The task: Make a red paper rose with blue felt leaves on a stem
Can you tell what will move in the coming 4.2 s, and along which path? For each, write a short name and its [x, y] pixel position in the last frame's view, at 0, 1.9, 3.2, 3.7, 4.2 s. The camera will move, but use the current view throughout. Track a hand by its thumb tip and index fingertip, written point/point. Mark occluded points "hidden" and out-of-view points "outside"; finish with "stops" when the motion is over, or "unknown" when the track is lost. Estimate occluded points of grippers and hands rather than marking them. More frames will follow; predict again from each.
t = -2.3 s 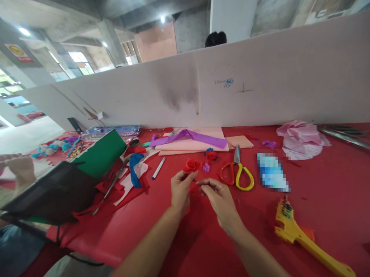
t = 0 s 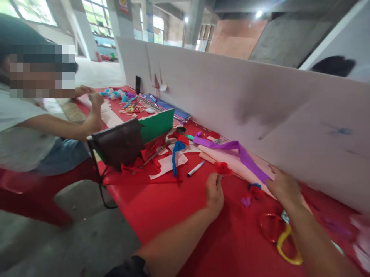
red paper rose on a thin stem: [222, 168] [222, 187] stops
scissors with red and yellow handles: [283, 229] [283, 229] [344, 237] [273, 238] [210, 239]
long blue felt strip: [176, 154] [176, 152] [185, 216] [182, 189] [180, 188]
left hand: [221, 176]/[225, 183] [178, 165]/[175, 155] [170, 242]/[172, 232] [170, 204]/[160, 196] [171, 209]/[164, 197]

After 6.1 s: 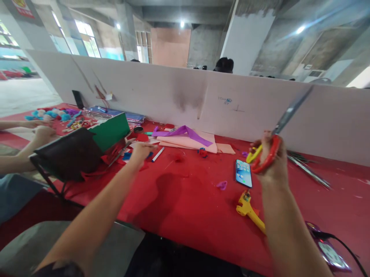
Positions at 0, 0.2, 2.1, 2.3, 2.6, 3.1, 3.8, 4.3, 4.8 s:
scissors with red and yellow handles: [272, 140] [255, 140] hidden hidden hidden [237, 201] [195, 203] stops
small blue felt piece: hidden hidden hidden hidden hidden [192, 182] [182, 172] [188, 169] [187, 172]
small red and purple paper flower: [222, 185] hidden [211, 141] [215, 173] [215, 173] [215, 173] [211, 172] [196, 165] [193, 169]
left hand: [161, 146]/[159, 148] [149, 136]/[143, 135] [218, 138]/[219, 139] [211, 151]/[215, 147] [209, 141]/[212, 141] [201, 182]/[202, 186] [190, 166]/[191, 169] [196, 170]/[198, 166] [194, 169]/[198, 170]
right hand: [266, 132]/[263, 135] [252, 132]/[248, 135] unknown

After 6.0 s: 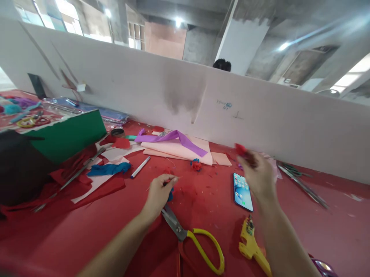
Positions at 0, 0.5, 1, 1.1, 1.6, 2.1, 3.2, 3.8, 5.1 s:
small blue felt piece: [170, 192] [172, 192] [181, 192] [183, 192] [188, 198] [194, 204] [196, 206] [191, 193] [191, 196]
small red and purple paper flower: [241, 151] [199, 163] stops
right hand: [236, 159]/[239, 154] [202, 161]/[203, 160] [197, 176]/[194, 174] [189, 187]/[187, 181] [192, 193]/[191, 192] [195, 190]/[194, 193] [196, 192]/[194, 191] [196, 195]/[194, 191] [197, 192]/[197, 183]

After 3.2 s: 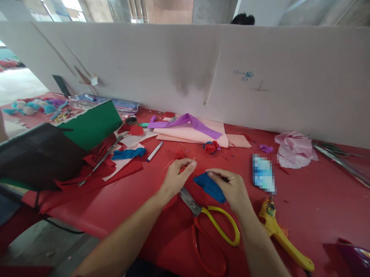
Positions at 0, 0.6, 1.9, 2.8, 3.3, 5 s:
small blue felt piece: [209, 186] [203, 174] [203, 177] [209, 176] [206, 176] [177, 151]
left hand: [193, 170]/[198, 172] [197, 169]/[198, 169] [201, 179]/[205, 175] [202, 180]/[207, 181] [203, 176]/[203, 176] [180, 155]/[176, 155]
right hand: [209, 173]/[206, 172] [208, 176]/[207, 172] [209, 173]/[210, 164] [207, 175]/[206, 173] [202, 181]/[203, 182] unknown

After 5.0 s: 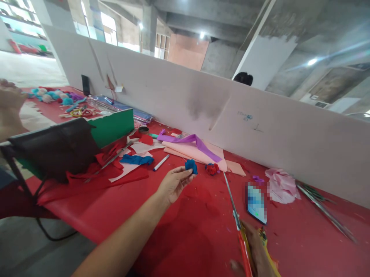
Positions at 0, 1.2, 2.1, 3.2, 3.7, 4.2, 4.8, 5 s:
scissors with red and yellow handles: hidden [211, 205] [217, 214] [229, 218] [217, 209] [225, 207] [220, 190] [222, 189]
small blue felt piece: [191, 166] [198, 173] [201, 177] [199, 185] [198, 179] [200, 180] [204, 187] [199, 179]
left hand: [192, 171]/[189, 170] [200, 177]/[199, 177] [198, 174]/[197, 176] [202, 179]/[200, 182] [198, 175]/[195, 178] [201, 176]/[195, 177] [209, 189]/[207, 190] [202, 179]/[200, 182]

